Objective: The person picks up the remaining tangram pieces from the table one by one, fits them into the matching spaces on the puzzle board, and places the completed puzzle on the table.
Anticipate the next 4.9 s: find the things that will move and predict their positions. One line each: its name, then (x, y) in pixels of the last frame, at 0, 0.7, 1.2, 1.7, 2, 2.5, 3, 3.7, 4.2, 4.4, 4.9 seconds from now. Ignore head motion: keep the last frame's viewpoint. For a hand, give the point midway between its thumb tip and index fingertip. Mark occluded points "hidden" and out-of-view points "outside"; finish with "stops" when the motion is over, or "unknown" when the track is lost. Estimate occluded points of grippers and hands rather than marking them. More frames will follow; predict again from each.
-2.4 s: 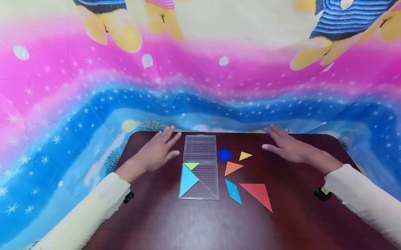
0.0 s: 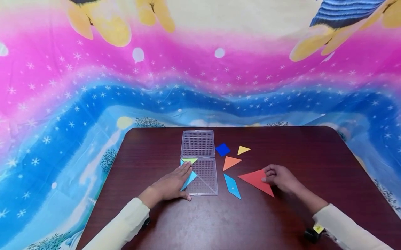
large red triangle: (259, 180) (257, 175) (248, 171) (239, 171) (235, 173) (229, 175) (221, 177) (215, 180) (208, 181) (206, 181) (202, 183)
right hand: (265, 177) (263, 170) (252, 165) (244, 166) (239, 167) (233, 169) (226, 171) (219, 174) (212, 175) (210, 175) (205, 177)

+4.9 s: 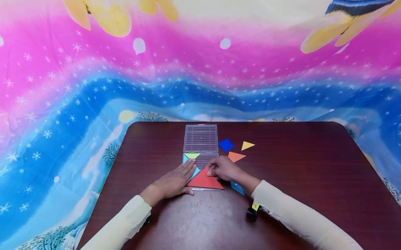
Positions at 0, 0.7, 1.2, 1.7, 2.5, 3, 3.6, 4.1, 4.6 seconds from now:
right hand: (208, 173) (203, 175) (203, 175) (202, 174) (202, 176) (203, 176) (205, 174) (232, 158) (238, 175)

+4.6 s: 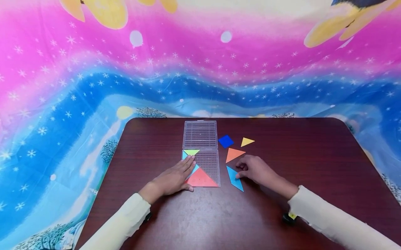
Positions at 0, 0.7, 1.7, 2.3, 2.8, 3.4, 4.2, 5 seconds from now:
light blue parallelogram: (235, 178) (230, 173) (228, 165) (221, 157) (215, 158) (213, 162) (213, 167) (214, 169)
right hand: (238, 172) (233, 173) (228, 158) (220, 146) (216, 148) (212, 152) (211, 158) (212, 159)

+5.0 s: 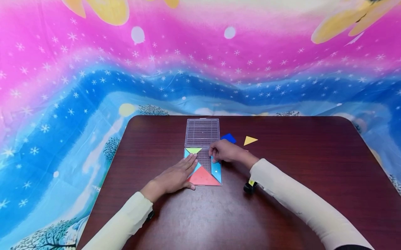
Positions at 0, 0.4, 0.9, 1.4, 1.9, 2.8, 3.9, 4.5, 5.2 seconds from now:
right hand: (214, 158) (213, 158) (213, 160) (213, 160) (213, 160) (211, 162) (228, 140) (229, 137) (234, 127)

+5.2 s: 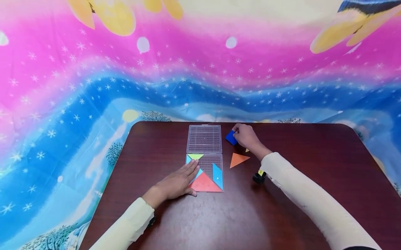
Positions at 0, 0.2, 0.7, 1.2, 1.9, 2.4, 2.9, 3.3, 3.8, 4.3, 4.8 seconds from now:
dark blue square: (232, 138) (231, 139) (220, 146) (212, 154) (206, 160) stops
right hand: (236, 133) (234, 134) (224, 142) (217, 149) (210, 155) (207, 156) (207, 156) (206, 157) (207, 157) (208, 156) (233, 154)

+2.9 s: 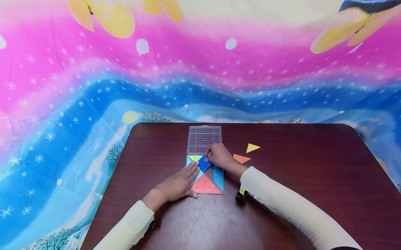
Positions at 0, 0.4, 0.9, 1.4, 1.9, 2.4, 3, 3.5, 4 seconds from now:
right hand: (207, 158) (207, 158) (207, 158) (208, 158) (233, 155) (254, 146) stops

